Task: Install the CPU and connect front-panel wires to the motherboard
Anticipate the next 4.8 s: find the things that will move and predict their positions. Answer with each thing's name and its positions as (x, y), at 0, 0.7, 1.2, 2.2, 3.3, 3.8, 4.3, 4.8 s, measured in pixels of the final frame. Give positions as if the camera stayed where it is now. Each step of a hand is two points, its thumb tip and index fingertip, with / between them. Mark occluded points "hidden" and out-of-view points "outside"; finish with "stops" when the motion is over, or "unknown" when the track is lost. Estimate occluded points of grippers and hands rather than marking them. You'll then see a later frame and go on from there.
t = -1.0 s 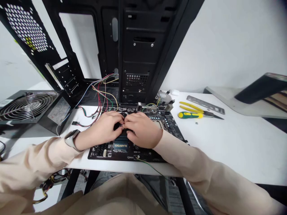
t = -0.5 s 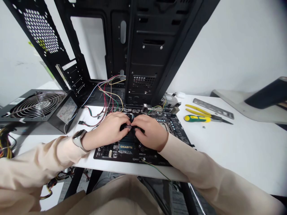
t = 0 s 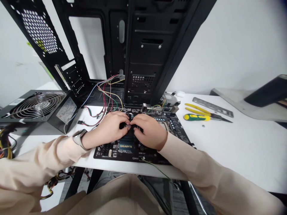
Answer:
bundle of multicolored front-panel wires: (105, 99) (105, 99) (105, 99) (105, 99) (103, 99) (102, 96) (101, 95) (96, 91)
left hand: (128, 126)/(130, 126) (129, 126)/(131, 126) (119, 143)/(130, 120) (123, 114)/(125, 113) (99, 108)/(96, 111) (105, 115)/(103, 115) (101, 107)/(102, 106) (91, 83)/(106, 103)
right hand: (136, 128)/(129, 127) (137, 126)/(130, 125) (136, 139)/(128, 128) (135, 138)/(129, 128) (116, 107)/(117, 98) (114, 104)/(116, 107) (106, 100)/(104, 102) (98, 86)/(95, 91)

